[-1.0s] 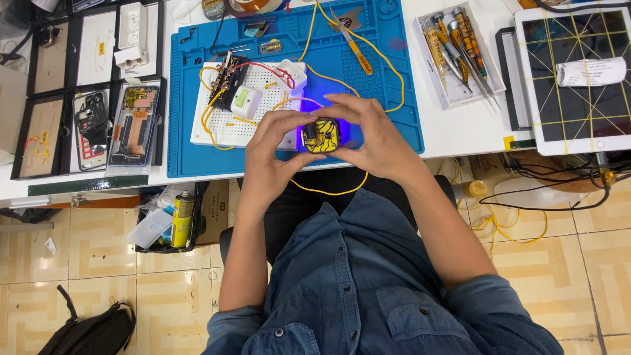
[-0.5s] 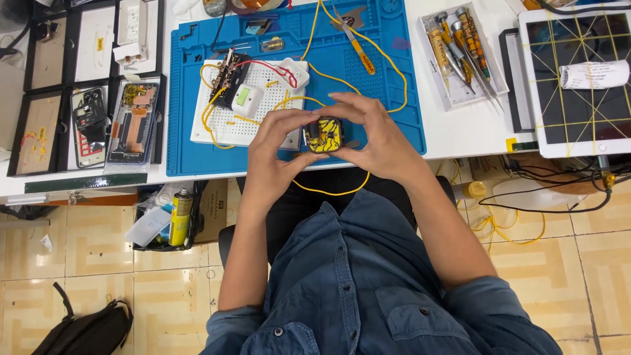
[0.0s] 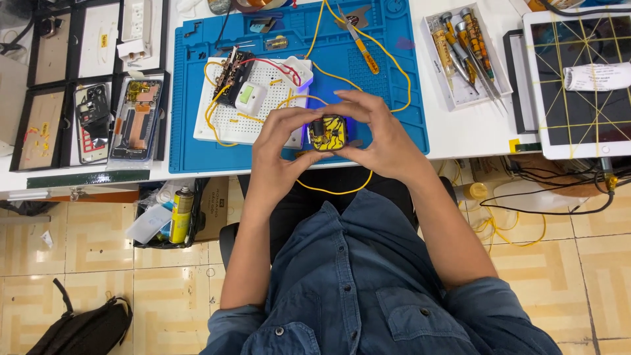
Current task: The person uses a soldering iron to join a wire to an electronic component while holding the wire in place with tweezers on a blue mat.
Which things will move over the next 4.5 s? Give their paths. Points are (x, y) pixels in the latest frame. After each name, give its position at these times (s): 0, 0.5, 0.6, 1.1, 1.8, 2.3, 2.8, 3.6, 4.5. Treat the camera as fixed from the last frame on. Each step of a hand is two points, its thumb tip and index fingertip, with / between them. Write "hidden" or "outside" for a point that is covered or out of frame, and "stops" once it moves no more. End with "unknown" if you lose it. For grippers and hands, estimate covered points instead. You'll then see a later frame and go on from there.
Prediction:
yellow and black patterned cube-shaped UV lamp: (327, 133) (341, 165) (343, 177) (345, 189) (341, 187) (338, 185) (335, 173) (328, 170) (322, 173)
left hand: (329, 151)/(318, 115) (334, 191)/(309, 150) (334, 203)/(308, 163) (334, 217)/(309, 187) (308, 197)/(304, 190) (307, 188)/(302, 181) (311, 187)/(308, 182) (313, 190)/(307, 181) (304, 187)/(294, 183)
right hand: (330, 152)/(339, 96) (335, 189)/(361, 127) (340, 208)/(370, 145) (342, 218)/(366, 167) (339, 215)/(355, 163) (335, 208)/(351, 159) (331, 188)/(344, 150) (330, 182)/(340, 147) (322, 185)/(333, 151)

